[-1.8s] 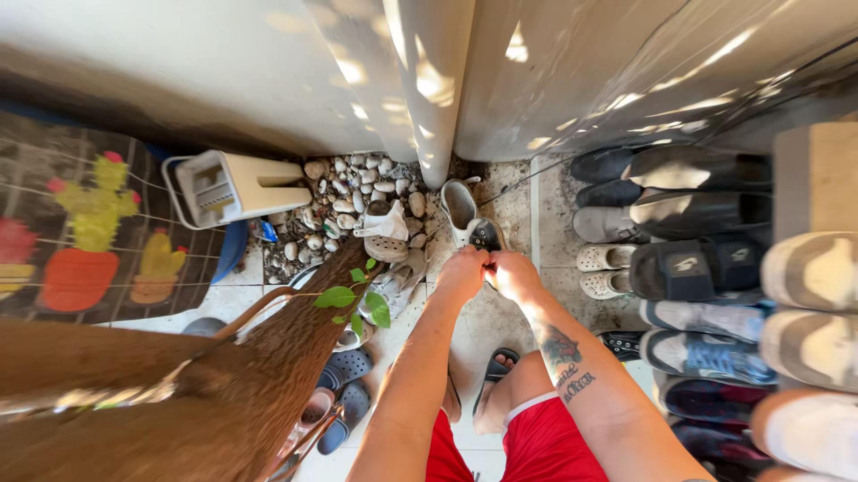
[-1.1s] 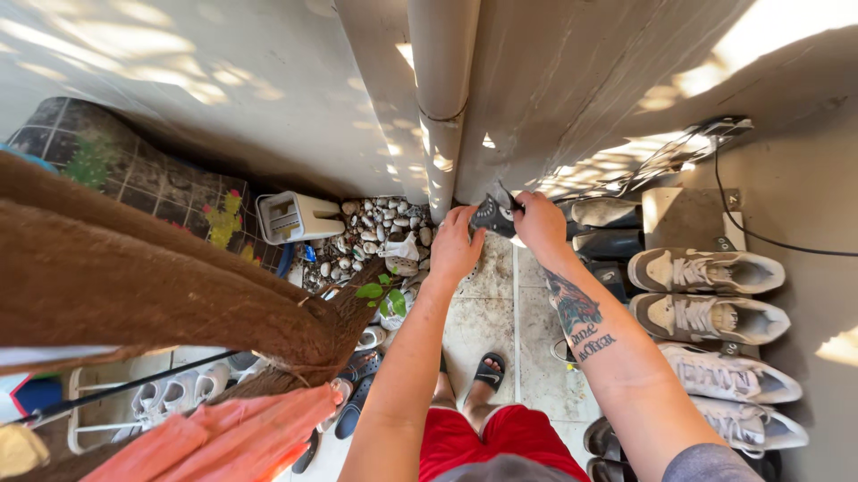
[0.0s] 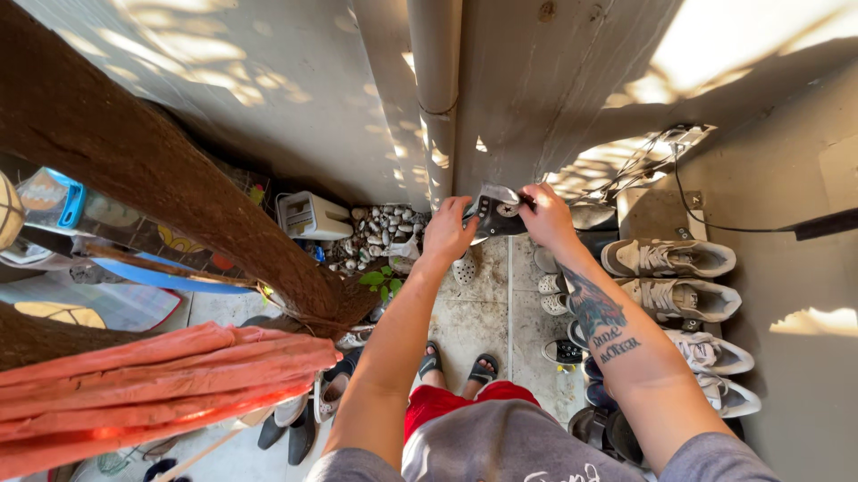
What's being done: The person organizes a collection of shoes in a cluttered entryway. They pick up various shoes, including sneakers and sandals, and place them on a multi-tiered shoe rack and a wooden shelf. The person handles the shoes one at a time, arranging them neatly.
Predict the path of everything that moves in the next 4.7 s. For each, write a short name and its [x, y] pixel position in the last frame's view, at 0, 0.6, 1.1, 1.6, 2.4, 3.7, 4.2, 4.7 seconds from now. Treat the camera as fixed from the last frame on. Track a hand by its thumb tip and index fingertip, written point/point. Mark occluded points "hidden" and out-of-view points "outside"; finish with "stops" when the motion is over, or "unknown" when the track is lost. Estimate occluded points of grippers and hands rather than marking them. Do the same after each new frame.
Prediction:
black canvas high-top sneaker: [497, 214] [500, 266] [503, 281] [496, 281] [508, 298] [498, 345] [484, 409] [497, 442]
left hand: [476, 219]/[468, 199] [482, 258]/[482, 251] [503, 272]/[502, 266] [498, 274]/[494, 267] [495, 290]/[495, 279] [489, 352]/[488, 342] [490, 434]/[486, 418] [492, 473]/[492, 446]
right hand: [522, 203]/[523, 191] [527, 265]/[522, 252] [517, 273]/[539, 266] [513, 284]/[515, 276] [533, 294]/[537, 272] [484, 373]/[500, 348] [479, 431]/[494, 415] [500, 457]/[501, 456]

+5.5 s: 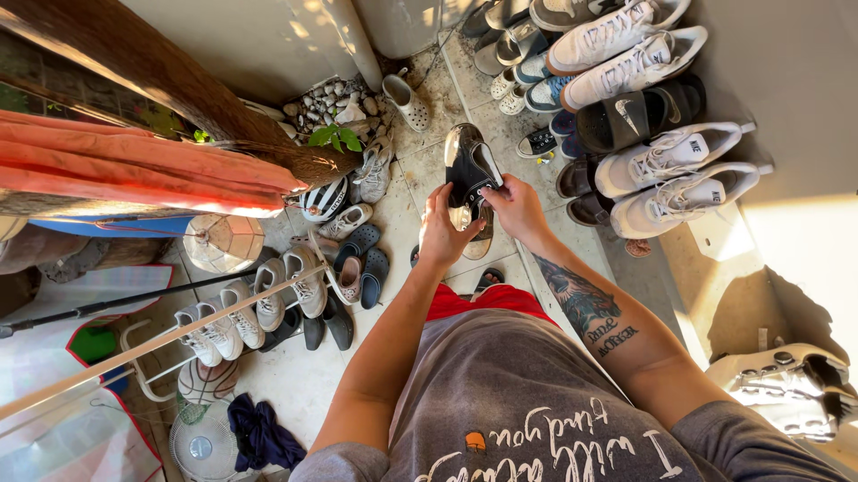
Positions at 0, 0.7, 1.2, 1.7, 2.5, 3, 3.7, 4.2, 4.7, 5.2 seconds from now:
black canvas high-top sneaker: [471, 185] [458, 120] [466, 106] [492, 124] [514, 124] [513, 121] [523, 113] stops
left hand: [482, 223]/[449, 183] [467, 171]/[440, 133] [461, 148]/[448, 115] [482, 152]/[471, 125] [497, 162]/[493, 143] [503, 158]/[494, 150] [513, 152]/[514, 138] [514, 142]/[512, 132] [499, 139]/[498, 116] [414, 98]/[407, 80]
right hand: [486, 191]/[486, 189] [473, 142]/[475, 143] [476, 136]/[478, 141] [502, 141]/[504, 145] [527, 142]/[532, 142] [509, 165]/[522, 157] [520, 160]/[547, 157] [510, 166]/[523, 162] [507, 155]/[518, 150] [449, 116]/[453, 108]

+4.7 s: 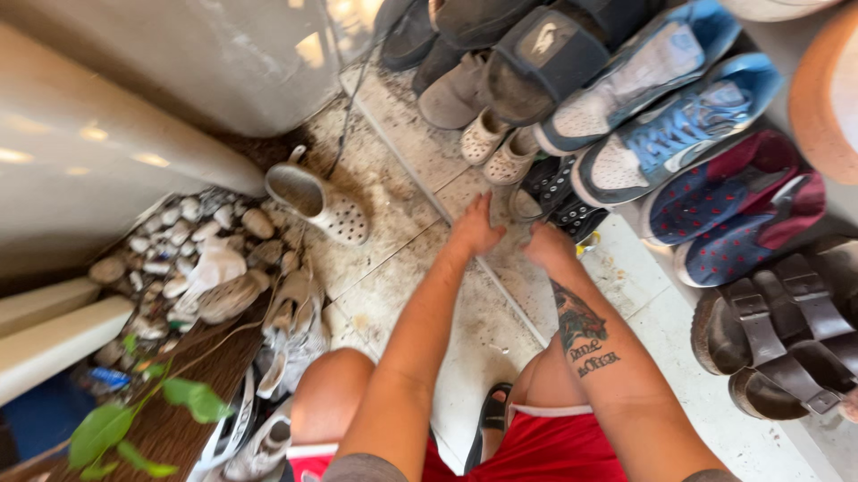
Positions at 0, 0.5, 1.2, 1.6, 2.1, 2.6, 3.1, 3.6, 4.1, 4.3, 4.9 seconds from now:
beige lace-up high-top sneaker: [292, 331] [292, 331] [307, 314] [312, 319] [341, 308] [411, 274] [406, 270] [409, 272] [406, 291] [410, 305] outside
left hand: [503, 232]/[486, 190] [325, 215]/[300, 183] [286, 349]/[277, 339] [281, 356]/[278, 346] [290, 319]/[290, 316] [370, 226]/[373, 241] [373, 227]/[361, 219] [407, 264]/[405, 259] [394, 278]/[404, 264] [404, 309]/[399, 282] outside
right hand: [518, 248]/[530, 232] [405, 226]/[407, 206] [318, 315]/[311, 307] [317, 333]/[295, 318] [347, 308]/[343, 302] [422, 262]/[419, 246] [408, 248]/[416, 240] [414, 262]/[412, 244] [417, 260]/[420, 242] [436, 274]/[433, 251] outside

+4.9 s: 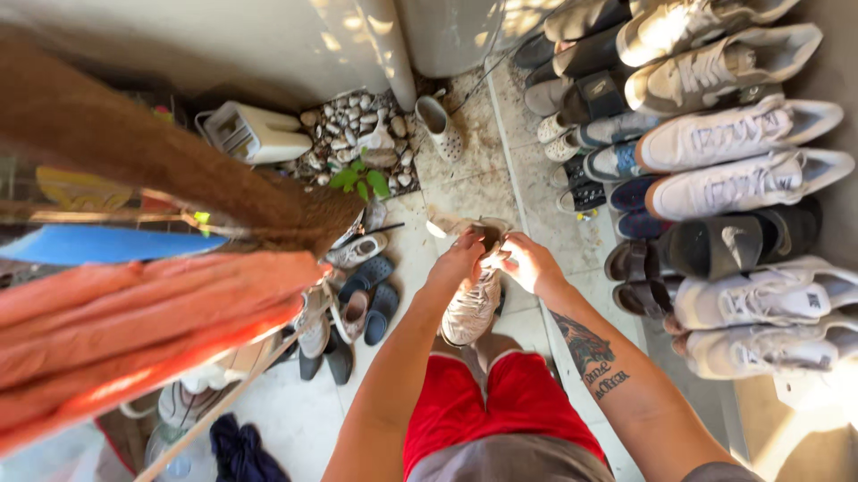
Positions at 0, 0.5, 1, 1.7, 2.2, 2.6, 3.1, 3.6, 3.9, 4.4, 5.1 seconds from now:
beige lace-up high-top sneaker: [472, 285] [449, 338] [423, 444] outside outside outside outside outside outside outside outside
left hand: [477, 260]/[484, 251] [451, 359]/[457, 348] [415, 451]/[420, 444] outside outside outside outside outside outside outside outside
right hand: [503, 263]/[503, 245] [466, 359]/[481, 345] [439, 458]/[458, 436] outside outside outside outside outside outside outside outside

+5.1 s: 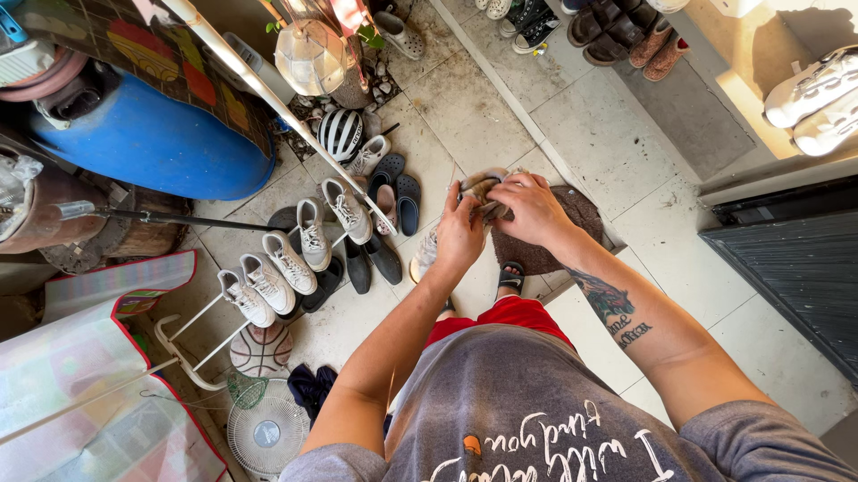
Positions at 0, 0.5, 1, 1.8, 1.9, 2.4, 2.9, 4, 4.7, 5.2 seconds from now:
beige lace-up high-top sneaker: [463, 218] [461, 216] [491, 200] [514, 100] [517, 81] [517, 15] outside outside outside [435, 8]
left hand: [477, 214]/[478, 204] [475, 222]/[474, 207] [479, 205]/[468, 181] [491, 75]/[492, 68] [504, 50]/[502, 48] outside outside outside outside outside
right hand: [495, 222]/[491, 196] [487, 225]/[484, 205] [514, 192]/[523, 185] [546, 76]/[555, 66] [547, 57]/[555, 45] outside outside outside outside outside

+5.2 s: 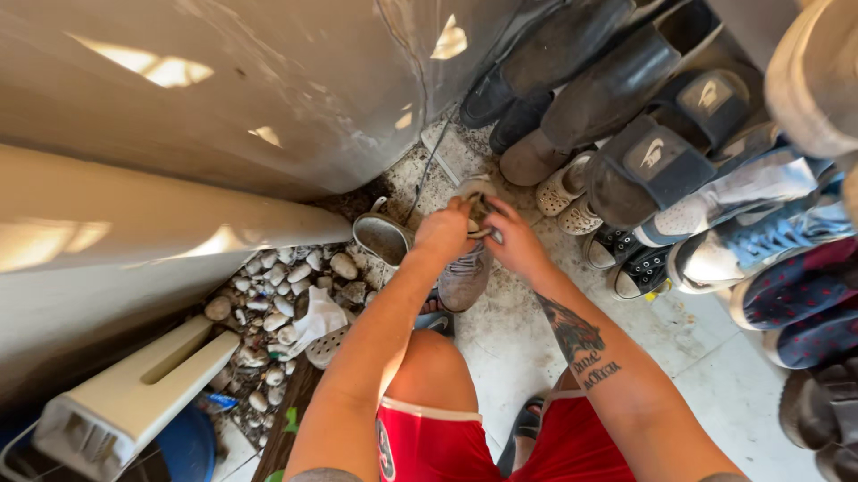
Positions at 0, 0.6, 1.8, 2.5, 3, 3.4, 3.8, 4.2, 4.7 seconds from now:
black canvas high-top sneaker: [615, 245] [615, 245] [592, 232] [608, 228] [610, 236] [602, 231] [601, 231] [606, 241] [631, 259]
black canvas high-top sneaker: [641, 273] [641, 273] [623, 266] [632, 272] [644, 268] [640, 266] [643, 267] [660, 286] [670, 303]
left hand: [471, 246]/[464, 207] [483, 220]/[479, 199] [601, 251]/[610, 233] [607, 255]/[614, 246] [594, 274]/[614, 254] [589, 263]/[607, 246] [589, 258]/[611, 241] [589, 264]/[618, 255] [603, 286]/[632, 279]
right hand: [487, 240]/[487, 228] [514, 223]/[520, 202] [592, 268]/[637, 246] [614, 302]/[649, 280] [607, 307]/[640, 281] [601, 294]/[628, 269] [611, 298]/[622, 271] [626, 316]/[637, 288] [641, 336]/[650, 305]

